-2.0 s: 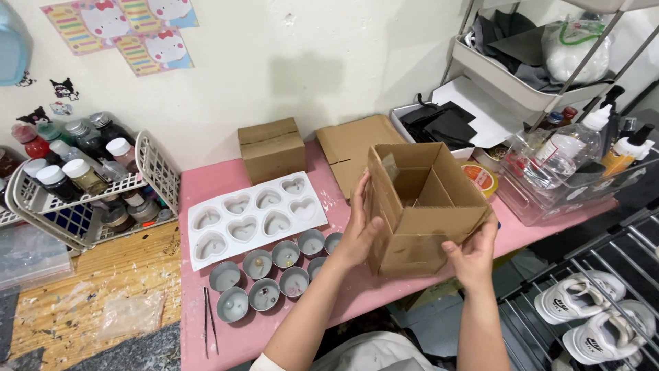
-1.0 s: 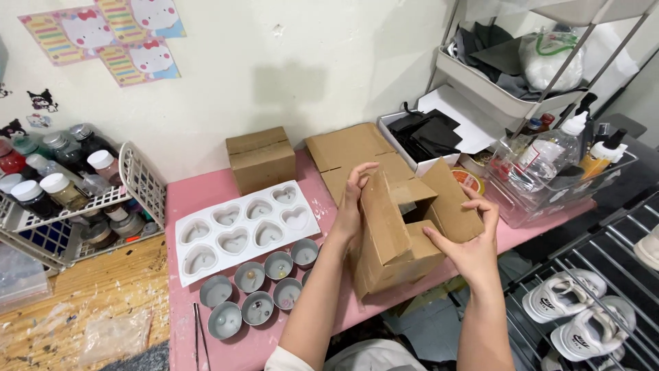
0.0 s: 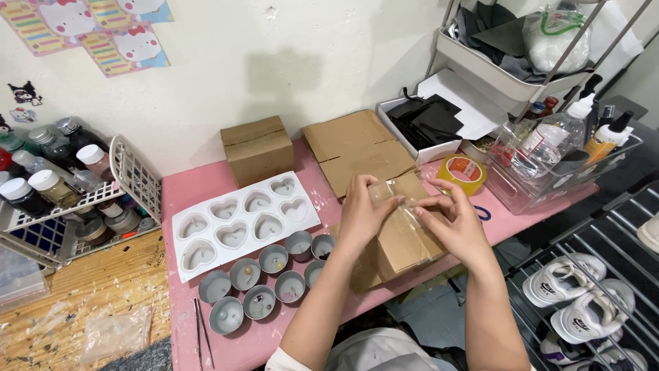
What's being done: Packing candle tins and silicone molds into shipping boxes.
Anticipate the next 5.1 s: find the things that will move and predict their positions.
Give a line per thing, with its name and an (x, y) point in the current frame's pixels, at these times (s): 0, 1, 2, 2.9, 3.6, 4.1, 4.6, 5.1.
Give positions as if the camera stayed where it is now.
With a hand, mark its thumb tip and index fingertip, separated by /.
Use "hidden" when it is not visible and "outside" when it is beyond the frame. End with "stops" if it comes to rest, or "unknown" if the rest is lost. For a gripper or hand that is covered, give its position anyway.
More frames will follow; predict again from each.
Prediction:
open brown cardboard box: (399, 233) (395, 238) (400, 238) (402, 240) (417, 206) (402, 217) (408, 215) (388, 222)
left hand: (401, 200)/(373, 182) (405, 212)/(378, 183) (394, 206)/(378, 179) (386, 199)/(368, 178) (367, 228)/(370, 200) (380, 213)/(373, 195) (417, 223)/(392, 207) (383, 241)/(336, 208)
right hand: (420, 214)/(430, 182) (416, 212)/(426, 198) (402, 211)/(407, 204) (406, 232)/(405, 199) (439, 257)/(440, 242) (450, 205)/(476, 175) (453, 196)/(450, 198) (407, 227)/(423, 195)

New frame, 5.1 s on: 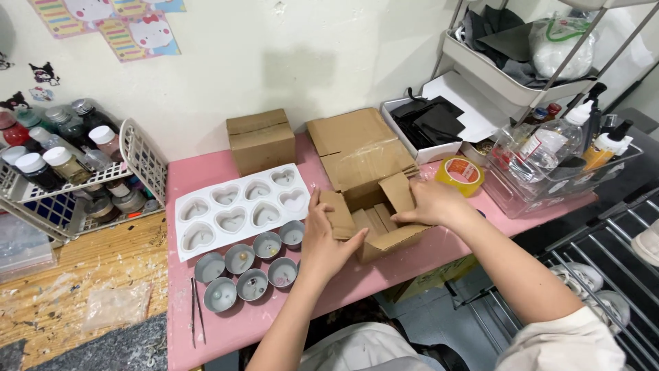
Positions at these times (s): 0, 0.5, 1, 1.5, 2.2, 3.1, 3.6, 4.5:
open brown cardboard box: (377, 216) (390, 212) (390, 217) (389, 211) (387, 199) (393, 195) stops
small black gift bag: hidden hidden hidden hidden (436, 119) (304, 266) (225, 287) (248, 215)
left hand: (369, 234)/(326, 199) (391, 231)/(349, 202) (387, 252)/(358, 235) (385, 246)/(364, 236) (390, 237)/(358, 203) (330, 291)/(288, 254) (266, 305)/(212, 276) (273, 210)/(262, 182)
right hand: (396, 222)/(415, 193) (423, 205)/(435, 164) (409, 192)/(410, 162) (380, 191)/(382, 181) (442, 101)/(442, 105) (329, 268)/(325, 257) (327, 230)/(315, 215) (293, 171)/(300, 173)

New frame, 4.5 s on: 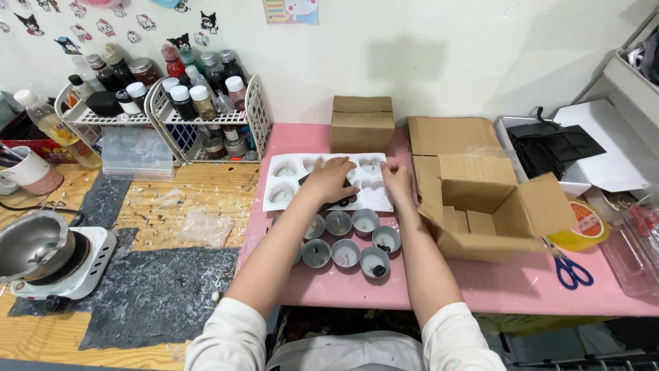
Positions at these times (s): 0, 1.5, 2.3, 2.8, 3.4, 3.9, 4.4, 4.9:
small black gift bag: (332, 192) (332, 195) (343, 188) (348, 197) (348, 204) (349, 209) (350, 214) (338, 188)
pale gray heart-shaped candle: (371, 165) (364, 158) (367, 161) (358, 171) (361, 170) (347, 191) (344, 196) hidden
left hand: (354, 196)/(353, 166) (366, 148)/(361, 145) (342, 207)/(340, 166) (338, 200)/(331, 188) (330, 207)/(334, 204) (334, 219)/(334, 213) (337, 224)/(335, 215) (320, 174)/(319, 164)
right hand: (382, 164)/(388, 169) (377, 156)/(375, 151) (380, 162)/(376, 163) (372, 168)/(370, 166) (375, 167)/(371, 165) (352, 187)/(350, 178) (348, 190)/(347, 184) (380, 170)/(384, 165)

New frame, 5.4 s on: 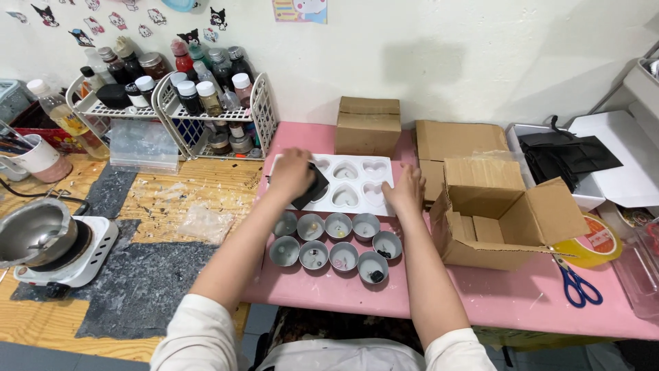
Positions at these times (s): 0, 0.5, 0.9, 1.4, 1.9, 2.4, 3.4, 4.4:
small black gift bag: (311, 185) (271, 182) (271, 182) (271, 182) (271, 182) (271, 182) (311, 215) (371, 221)
pale gray heart-shaped candle: (346, 171) (346, 171) (346, 171) (346, 171) (350, 172) (348, 164) (370, 176) (385, 172)
left hand: (311, 173)/(308, 159) (350, 182)/(337, 155) (355, 184)/(334, 155) (355, 187)/(343, 157) (346, 177)/(342, 167) (329, 148)/(331, 146) (321, 210)/(319, 190) (383, 209)/(380, 206)
right hand: (384, 184)/(402, 166) (344, 163)/(351, 159) (346, 156)/(354, 154) (348, 159)/(352, 151) (348, 162)/(355, 149) (358, 160)/(356, 159) (386, 180)/(385, 171) (397, 172)/(397, 161)

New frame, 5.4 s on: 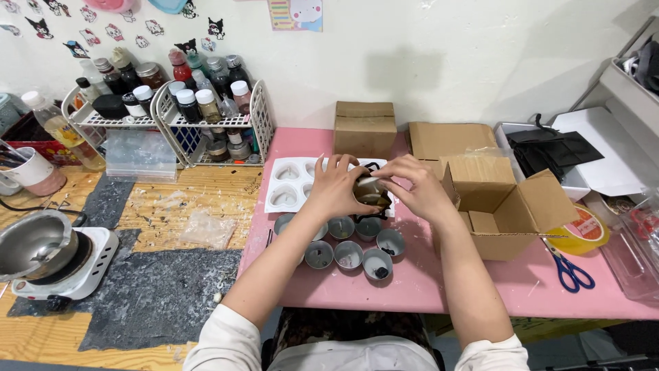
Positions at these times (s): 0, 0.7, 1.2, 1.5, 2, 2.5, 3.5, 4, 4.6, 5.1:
open brown cardboard box: (492, 212) (492, 212) (492, 212) (492, 212) (505, 223) (491, 221) (485, 212) (482, 224) (484, 222) (485, 220)
small black gift bag: (371, 194) (370, 193) (387, 192) (481, 186) (530, 175) (472, 218) (467, 210) stops
round gray candle tin: (368, 228) (368, 228) (368, 228) (368, 228) (368, 228) (368, 228) (370, 210) (503, 210) (490, 204) (491, 203)
left hand: (373, 215)/(362, 171) (376, 209)/(362, 174) (383, 184)/(378, 175) (438, 180)/(432, 146) (484, 244)/(481, 217) (466, 246)/(442, 209) (454, 246)/(459, 227) (461, 251)/(457, 230) (461, 250)/(458, 228) (454, 247)/(459, 221)
right hand: (382, 184)/(377, 172) (372, 190)/(372, 173) (393, 198)/(398, 175) (495, 180)/(504, 164) (547, 162)/(549, 154) (481, 215)/(473, 206) (369, 225)/(376, 197) (512, 224)/(508, 197) (500, 213)/(490, 186) (399, 251)/(367, 225)

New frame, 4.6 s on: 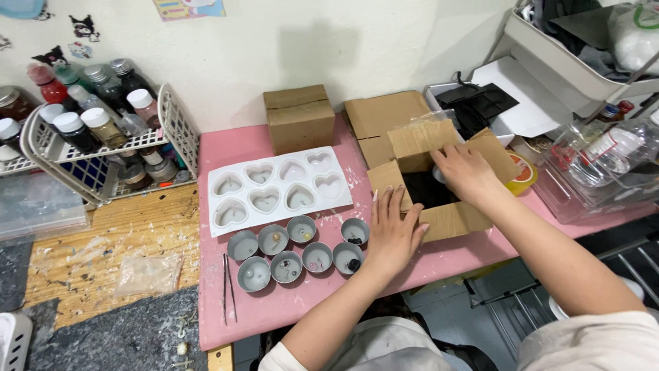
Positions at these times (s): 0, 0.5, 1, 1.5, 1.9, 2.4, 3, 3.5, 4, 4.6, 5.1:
round gray candle tin with black stones: (354, 232) (351, 233) (331, 223) (343, 219) stops
round gray candle tin: (243, 245) (243, 245) (243, 245) (240, 247) (293, 186) (456, 187) (455, 199) (455, 199) hidden hidden hidden
left hand: (425, 226)/(417, 205) (416, 223)/(416, 196) (423, 223)/(418, 199) (429, 226)/(420, 201) (427, 229)/(418, 205) (426, 226)/(416, 204) (421, 223)/(408, 209) (394, 200)/(350, 172) (423, 225)/(404, 190) (416, 194)/(383, 148) (409, 186)/(414, 174)
right hand: (451, 179)/(436, 154) (366, 242)/(327, 225) (333, 225)/(315, 212) (259, 253)/(225, 246) (304, 207)/(281, 167) (447, 190)/(468, 173) (476, 170)/(496, 142) (464, 246)/(463, 197) (463, 201)/(471, 196) (450, 200)/(468, 178) (449, 204)/(497, 170)

